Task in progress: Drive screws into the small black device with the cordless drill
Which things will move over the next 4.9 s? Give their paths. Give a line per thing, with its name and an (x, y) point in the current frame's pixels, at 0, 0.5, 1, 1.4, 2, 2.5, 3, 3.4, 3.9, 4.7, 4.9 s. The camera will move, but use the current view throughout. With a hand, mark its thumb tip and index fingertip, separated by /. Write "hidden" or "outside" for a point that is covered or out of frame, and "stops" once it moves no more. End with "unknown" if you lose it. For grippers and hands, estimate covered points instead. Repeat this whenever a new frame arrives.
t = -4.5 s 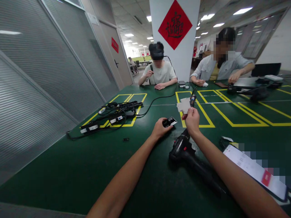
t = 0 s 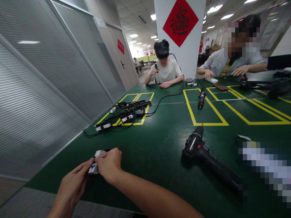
small black device housing: (92, 174) (124, 151) (179, 124) (181, 126) (181, 126) (181, 126) (184, 126) (183, 125) stops
white circuit breaker: (96, 162) (125, 143) (180, 127) (182, 128) (181, 128) (181, 128) (184, 127) (182, 127) stops
black and red cordless drill: (199, 151) (199, 151) (199, 151) (197, 147) (227, 146) (232, 144) (228, 140) (229, 142) (228, 147) stops
left hand: (94, 160)/(94, 158) (126, 142)/(126, 141) (179, 124)/(179, 122) (183, 131)/(182, 118) (182, 136)/(179, 119) (172, 122)/(174, 119) (185, 137)/(186, 123) (176, 129)/(182, 124) (181, 129)/(182, 123) (181, 126)/(182, 122) (181, 126)/(182, 122)
right hand: (97, 160)/(100, 159) (128, 142)/(130, 140) (161, 158)/(161, 147) (200, 158)/(201, 140) (218, 149)/(211, 145) (217, 144)/(216, 135) (219, 142)/(210, 145) (220, 145)/(211, 145) (219, 150)/(212, 154) (218, 155)/(222, 171) (218, 154)/(219, 169)

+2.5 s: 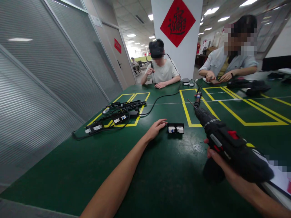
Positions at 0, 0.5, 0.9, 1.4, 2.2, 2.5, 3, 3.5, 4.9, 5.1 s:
black and red cordless drill: (227, 148) (223, 144) (224, 146) (223, 151) (224, 154) (223, 154) (220, 157) hidden (217, 154) (218, 154)
left hand: (165, 124)/(168, 120) (179, 139)/(180, 125) (170, 131)/(177, 125) (175, 131)/(176, 124) stops
right hand: (212, 149)/(210, 138) (214, 146)/(205, 149) (215, 149)/(205, 149) (214, 155)/(206, 159) (213, 160)/(216, 179) (213, 160)/(214, 176) (207, 163)/(207, 171) unknown

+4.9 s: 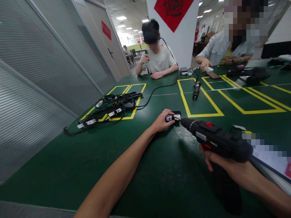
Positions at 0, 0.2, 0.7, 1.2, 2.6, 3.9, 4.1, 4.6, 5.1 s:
black and red cordless drill: (220, 144) (220, 144) (220, 143) (221, 139) stops
right hand: (207, 150)/(207, 162) (207, 151)/(208, 162) (207, 149)/(206, 158) (208, 146)/(204, 150) (208, 144)/(204, 146) (207, 144)/(203, 148) (207, 143)/(202, 145) (208, 144)/(204, 147) (206, 144)/(202, 146)

